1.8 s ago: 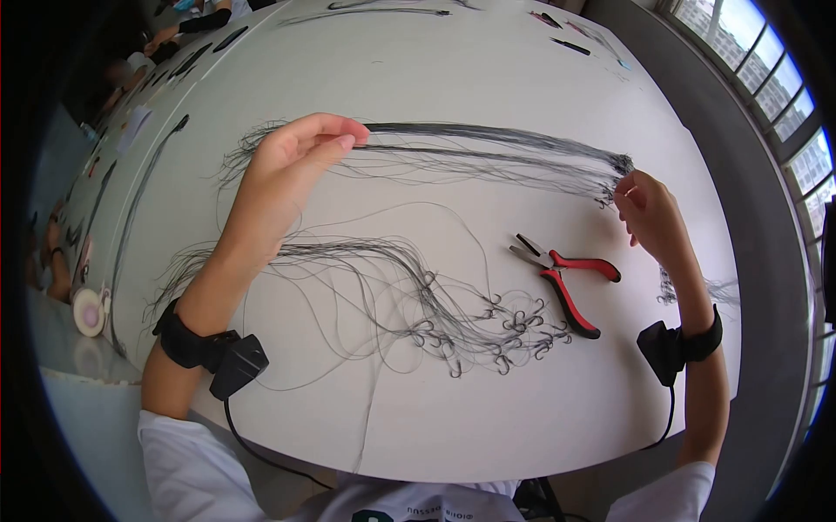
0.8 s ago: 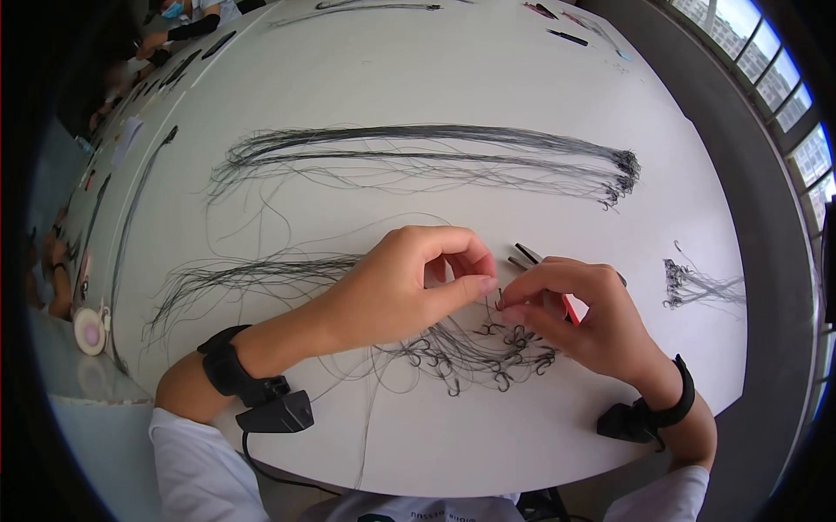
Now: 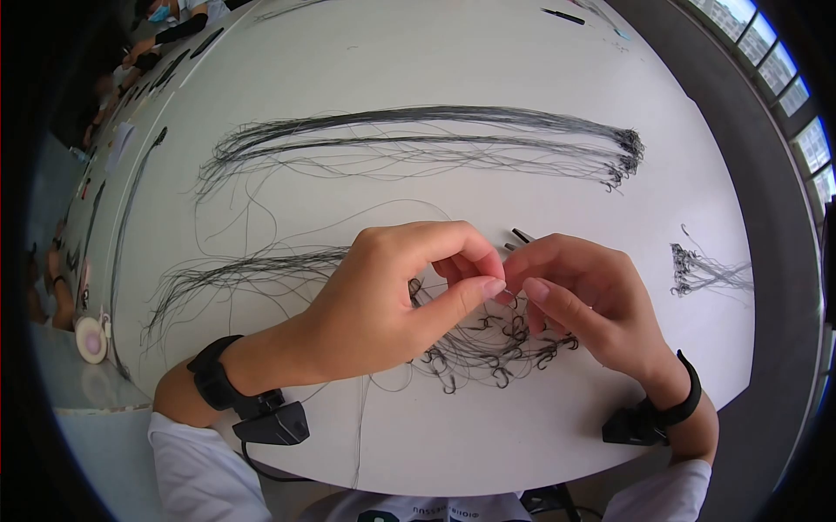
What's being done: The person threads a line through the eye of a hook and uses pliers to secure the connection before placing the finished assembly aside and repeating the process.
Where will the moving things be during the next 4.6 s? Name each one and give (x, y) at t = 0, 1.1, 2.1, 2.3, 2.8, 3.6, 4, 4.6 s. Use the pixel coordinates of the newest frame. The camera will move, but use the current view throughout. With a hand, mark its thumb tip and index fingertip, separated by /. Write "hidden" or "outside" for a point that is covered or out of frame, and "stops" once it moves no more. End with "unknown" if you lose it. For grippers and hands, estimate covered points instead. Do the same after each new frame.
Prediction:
fishing hook with line: (507, 287) (521, 301) (524, 310) (524, 312) (524, 315) (532, 319) (530, 325) hidden
left hand: (488, 290)/(487, 282) (503, 308)/(509, 299) (493, 311)/(499, 297) (495, 311)/(503, 298) (492, 319)/(510, 313) (495, 326)/(502, 319) (498, 334)/(505, 321) (467, 282)/(482, 273)
right hand: (530, 286)/(513, 288) (541, 296)/(528, 292) (538, 302)/(536, 297) (539, 306)/(534, 296) (544, 311)/(533, 308) (543, 317)/(533, 311) (533, 319)/(528, 309) unknown

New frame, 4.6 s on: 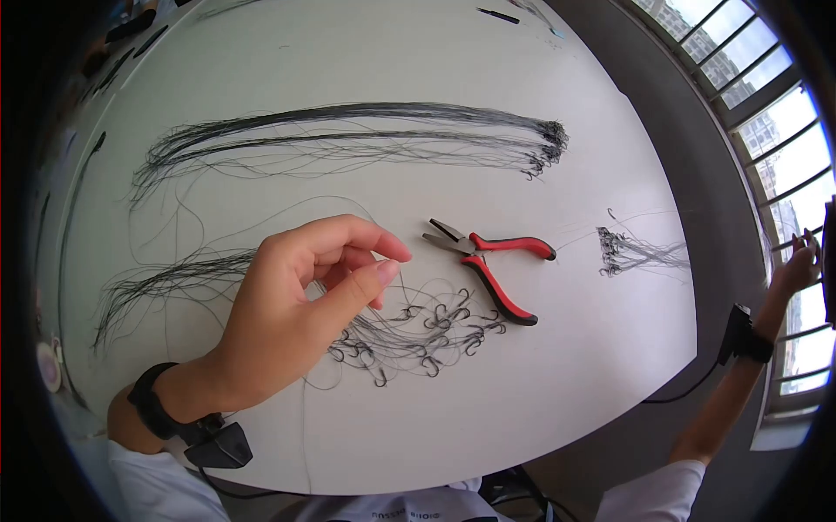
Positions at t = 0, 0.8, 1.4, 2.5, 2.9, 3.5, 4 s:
fishing hook with line: (802, 239) (614, 238) hidden hidden hidden hidden hidden
left hand: (384, 269)/(399, 260) (385, 277)/(405, 271) (388, 304)/(385, 294) (392, 305)/(395, 298) (400, 304)/(405, 299) (402, 307)/(407, 294) (404, 309)/(408, 297)
right hand: (812, 240)/(809, 233) (626, 236)/(625, 234) (507, 263)/(504, 259) (440, 307)/(432, 290) (444, 311)/(436, 304) (443, 308)/(430, 309) (441, 294)/(431, 294)

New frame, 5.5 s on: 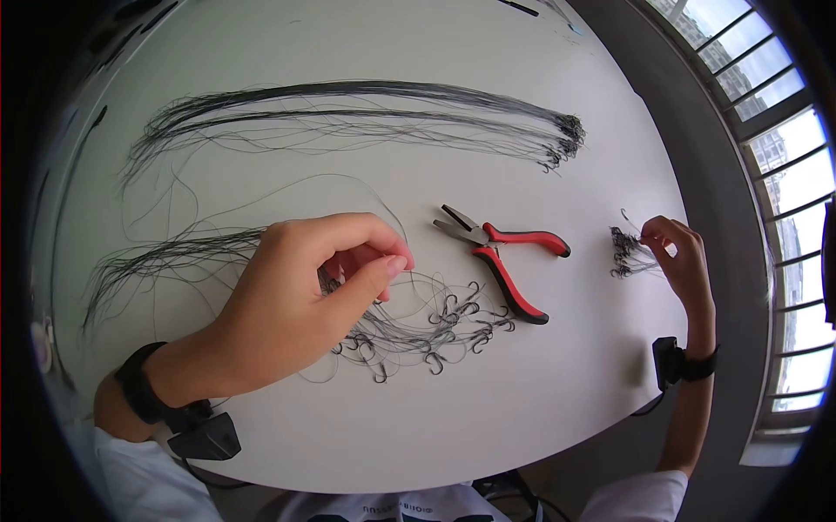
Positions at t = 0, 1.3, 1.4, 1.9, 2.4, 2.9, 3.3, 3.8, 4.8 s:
left hand: (389, 267)/(397, 273) (394, 272)/(402, 278) (392, 273)/(400, 279) (391, 273)/(400, 279) (408, 297)/(409, 277) (402, 296)/(400, 287) (412, 303)/(403, 288) (422, 332)/(428, 317) (412, 313)/(418, 297)
right hand: (649, 237)/(650, 235) (640, 239)/(639, 234) (639, 238)/(638, 233) (634, 238)/(635, 233) (580, 224)/(583, 223) (474, 301)/(471, 295) (473, 304)/(475, 298) (475, 323)/(480, 316) (455, 305)/(458, 304)

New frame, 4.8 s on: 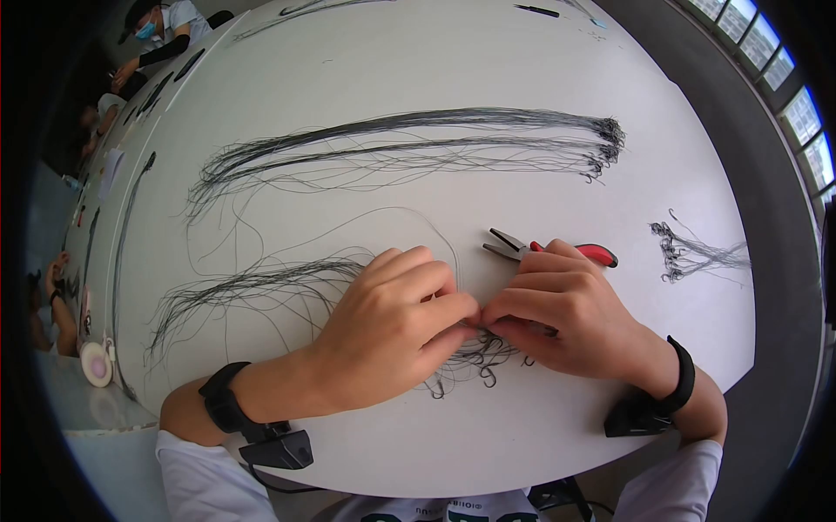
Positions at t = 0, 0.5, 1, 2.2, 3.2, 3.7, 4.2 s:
fishing hook with line: hidden (488, 342) (514, 305) (506, 329) (462, 426) (601, 223) (482, 382)
left hand: (464, 332)/(468, 317) (428, 299)/(433, 294) (457, 317)/(471, 288) (469, 346)/(477, 341) (417, 227)/(427, 276) (423, 254)/(465, 322) (424, 254)/(483, 264)
right hand: (504, 323)/(506, 321) (513, 336)/(514, 332) (539, 304)/(538, 300) (531, 337)/(502, 301) (497, 426)/(487, 423) (632, 216)/(620, 243) (512, 378)/(510, 375)

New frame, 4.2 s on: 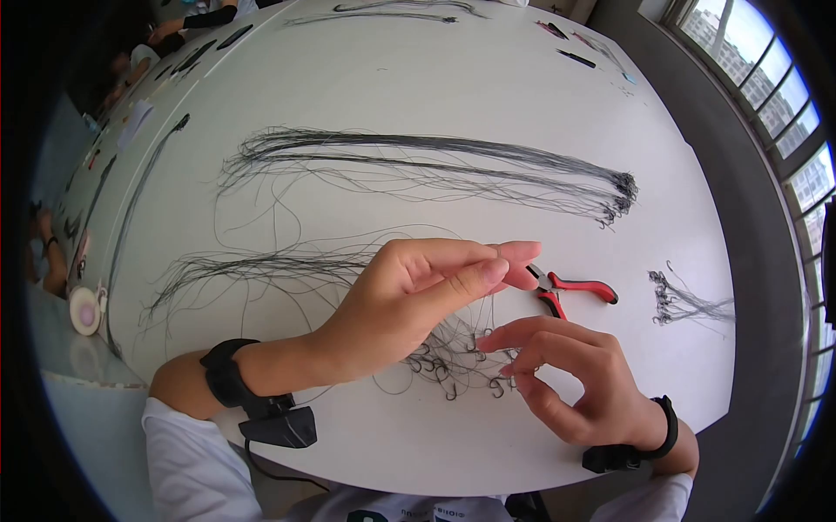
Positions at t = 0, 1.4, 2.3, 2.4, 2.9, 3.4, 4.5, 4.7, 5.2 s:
fishing hook with line: (512, 377) (594, 271) (543, 350) (529, 374) (533, 355) (562, 301) (499, 378) (521, 347) (526, 341)
left hand: (486, 263)/(528, 279) (477, 238)/(494, 309) (511, 300)/(507, 355) (516, 310)/(509, 368) (500, 297)/(499, 337) (463, 221)/(494, 268) (487, 250)/(528, 262) (511, 343)/(520, 351) (510, 357)/(524, 370)
right hand: (531, 380)/(531, 376) (603, 275)/(592, 284) (543, 355)/(540, 357) (532, 373)/(527, 375) (546, 363)/(544, 365) (567, 320)/(569, 316) (525, 378)/(514, 370) (539, 374)/(534, 356) (551, 351)/(546, 330)

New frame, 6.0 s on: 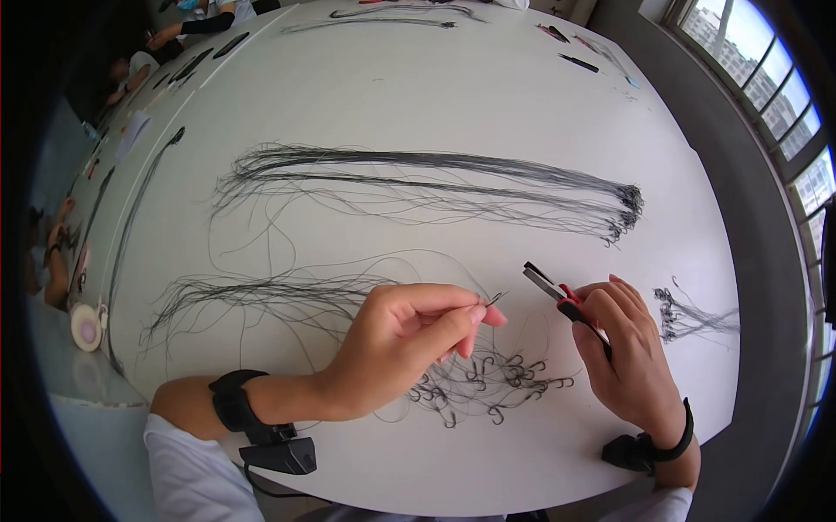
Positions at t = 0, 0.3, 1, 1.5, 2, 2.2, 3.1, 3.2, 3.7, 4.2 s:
red-handled pliers: (571, 303) (569, 321) (562, 321) (553, 334) (555, 329) (555, 329) (562, 311) (559, 305) (552, 319) (552, 319)
fishing hook with line: (495, 299) (493, 297) (495, 296) (497, 306) (499, 304) (501, 305) (505, 315) (511, 326) (536, 372) (521, 378)
left hand: (475, 313)/(494, 321) (474, 311)/(495, 318) (475, 314)/(496, 313) (480, 322)/(498, 325) (477, 315)/(486, 330) (477, 315)/(484, 333) (481, 317)/(488, 342) (487, 321)/(494, 347) (498, 376)/(504, 387) (500, 382)/(501, 396)
right hand: (577, 331)/(590, 327) (561, 343)/(577, 337) (544, 347)/(562, 343) (540, 349)/(559, 356) (545, 342)/(563, 349) (545, 342)/(563, 349) (554, 333)/(563, 338) (558, 327)/(569, 322) (537, 384)/(542, 375) (535, 381)/(528, 389)

